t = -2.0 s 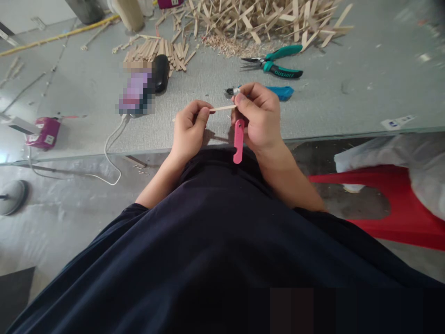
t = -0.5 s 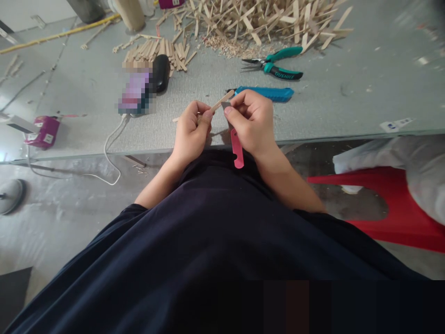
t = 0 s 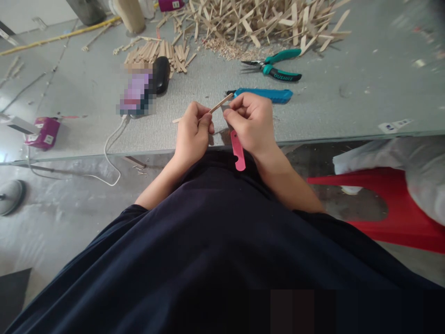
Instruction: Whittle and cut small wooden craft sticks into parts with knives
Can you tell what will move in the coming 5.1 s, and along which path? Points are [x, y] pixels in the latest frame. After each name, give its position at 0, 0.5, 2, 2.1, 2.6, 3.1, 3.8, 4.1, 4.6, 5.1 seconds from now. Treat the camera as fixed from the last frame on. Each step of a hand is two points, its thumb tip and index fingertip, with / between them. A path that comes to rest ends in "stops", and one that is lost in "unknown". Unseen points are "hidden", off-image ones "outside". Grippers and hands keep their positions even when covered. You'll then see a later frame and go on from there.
right hand: [216, 106]/[229, 117] [217, 111]/[228, 118] [219, 101]/[228, 111] [218, 103]/[228, 113] [221, 97]/[233, 108] [214, 109]/[229, 116] [215, 111]/[228, 120] [215, 113]/[228, 122] [215, 117]/[227, 123] [212, 113]/[227, 121]

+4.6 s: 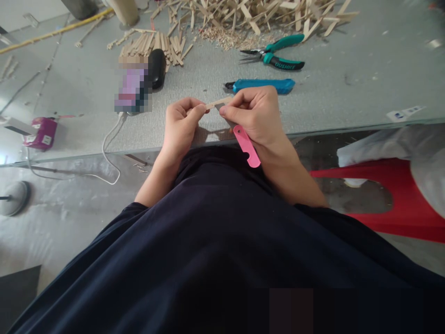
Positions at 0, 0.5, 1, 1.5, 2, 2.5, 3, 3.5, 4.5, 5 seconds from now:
pink folding knife: [241, 135] [237, 134] [234, 134] [232, 133] [232, 133] [232, 133] [228, 135] [233, 131] stops
left hand: [203, 105]/[204, 114] [204, 104]/[206, 116] [208, 104]/[207, 115] [211, 104]/[211, 115] [208, 105]/[211, 114] [212, 102]/[210, 114] [211, 101]/[208, 113] stops
right hand: [212, 111]/[225, 117] [209, 107]/[225, 115] [206, 107]/[224, 116] [210, 105]/[225, 113] [209, 105]/[223, 114] [211, 102]/[224, 112] [208, 106]/[223, 114] [213, 100]/[226, 111] [209, 104]/[225, 114] [214, 100]/[225, 111]

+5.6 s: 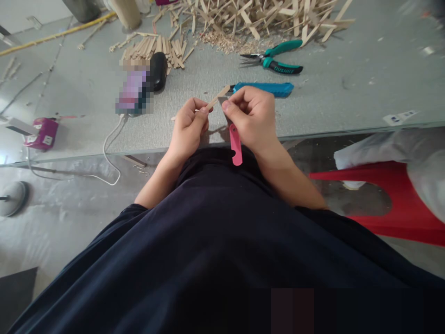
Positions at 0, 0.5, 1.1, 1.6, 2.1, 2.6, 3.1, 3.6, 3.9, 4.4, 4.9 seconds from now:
pink folding knife: [234, 133] [230, 136] [232, 134] [233, 133] [230, 134] [231, 134] [231, 135] [244, 118] [285, 88] [282, 94] [273, 101]
whittled wooden craft stick: [216, 99] [215, 102] [215, 102] [215, 104] [217, 104] [217, 105] [215, 102] [208, 96] [202, 93] [225, 134] [216, 99]
left hand: [208, 104]/[208, 114] [209, 105]/[209, 115] [210, 106]/[208, 115] [212, 106]/[208, 116] [213, 106]/[209, 116] [212, 106]/[209, 116] [211, 105]/[207, 115] [201, 100]/[200, 114] [195, 102]/[196, 113] [212, 135]/[216, 137] [207, 114]/[206, 116]
right hand: [216, 99]/[227, 112] [211, 104]/[224, 116] [212, 103]/[224, 115] [211, 103]/[225, 114] [210, 105]/[225, 116] [211, 103]/[225, 114] [212, 102]/[226, 113] [253, 74]/[250, 89] [326, 33]/[305, 60] [297, 48]/[297, 70] [283, 54]/[284, 78]

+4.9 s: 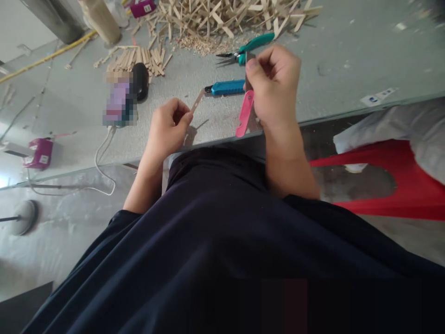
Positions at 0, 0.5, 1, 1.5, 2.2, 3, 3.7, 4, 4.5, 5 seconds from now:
pink folding knife: [248, 99] [245, 105] [242, 106] [232, 111] hidden hidden hidden hidden hidden hidden
whittled wooden craft stick: [196, 103] [174, 118] [172, 118] [179, 108] [192, 97] [191, 106] [193, 110] [195, 114] [196, 116] [190, 121]
flat wooden craft stick: hidden hidden hidden hidden [179, 94] [187, 90] [188, 100] [188, 108] [191, 109] [186, 121]
left hand: [190, 118]/[189, 120] [164, 122]/[166, 123] [164, 125]/[165, 123] [176, 119]/[178, 118] [189, 109]/[188, 105] [188, 115]/[189, 117] [189, 120]/[189, 119] [189, 123]/[191, 123] [188, 126]/[190, 125] [184, 122]/[185, 125]
right hand: [247, 55]/[255, 76] [238, 67]/[246, 81] [233, 69]/[243, 83] [224, 74]/[227, 86] [200, 91]/[207, 76] [195, 92]/[199, 111] [196, 101]/[199, 119] [193, 110]/[204, 125] [192, 109]/[208, 125] [189, 119]/[203, 136]

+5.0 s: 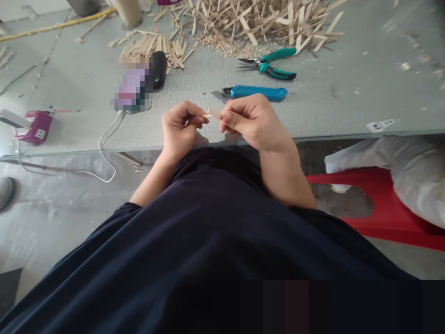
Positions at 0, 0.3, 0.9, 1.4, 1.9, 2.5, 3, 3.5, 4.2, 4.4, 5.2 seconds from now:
whittled wooden craft stick: [207, 117] [199, 114] [210, 106] [213, 106] [211, 108] [212, 107] [220, 96] [217, 96] [212, 115] [213, 114] [213, 111]
flat wooden craft stick: [218, 114] [213, 116] [228, 88] [220, 90] [219, 97] [220, 96] [213, 98] [214, 96] [215, 113] [212, 110] [207, 114]
left hand: [200, 118]/[203, 120] [209, 112]/[201, 116] [205, 117]/[199, 121] [209, 116]/[200, 121] [206, 114]/[196, 120] [208, 111]/[199, 119] [213, 103]/[206, 118] [213, 108]/[210, 122] [213, 113]/[214, 121] [213, 114]/[214, 125] [212, 118]/[213, 127]
right hand: [217, 113]/[222, 134] [218, 116]/[217, 131] [236, 95]/[226, 108] [224, 103]/[217, 105] [223, 108]/[221, 120] [223, 108]/[227, 122] [217, 107]/[217, 117] [219, 104]/[220, 116] [221, 123]/[220, 123] [220, 124]/[219, 124] [216, 124]/[214, 126]

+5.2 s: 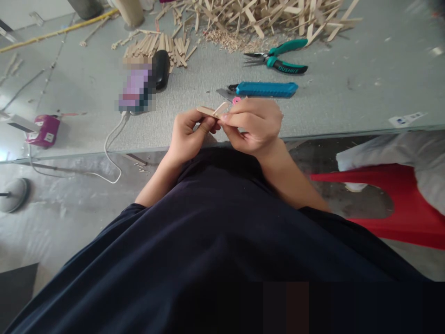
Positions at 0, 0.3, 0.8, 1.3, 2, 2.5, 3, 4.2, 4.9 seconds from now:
blue utility knife: [263, 89] [263, 89] [263, 89] [259, 87] [243, 114] [233, 123] [232, 128] [220, 127] [220, 129]
whittled wooden craft stick: [218, 109] [218, 105] [203, 110] [192, 110] [193, 111] [196, 120] [193, 121] [181, 105] [182, 106]
flat wooden craft stick: [211, 113] [212, 113] [206, 99] [192, 103] [194, 99] [193, 107] [196, 110] [188, 97] [187, 97]
left hand: [217, 117]/[218, 126] [216, 119]/[219, 123] [205, 111]/[205, 114] [196, 108]/[190, 124] [196, 96]/[193, 116] [201, 103]/[190, 116] [200, 101]/[191, 119] [185, 91]/[181, 108] [179, 99]/[180, 104]
right hand: [221, 123]/[218, 125] [224, 117]/[217, 117] [246, 88]/[247, 82] [248, 95]/[258, 84] [231, 123]/[228, 117] [224, 129]/[216, 124] [224, 130]/[214, 124] [214, 132]/[205, 123] [214, 133]/[207, 123]

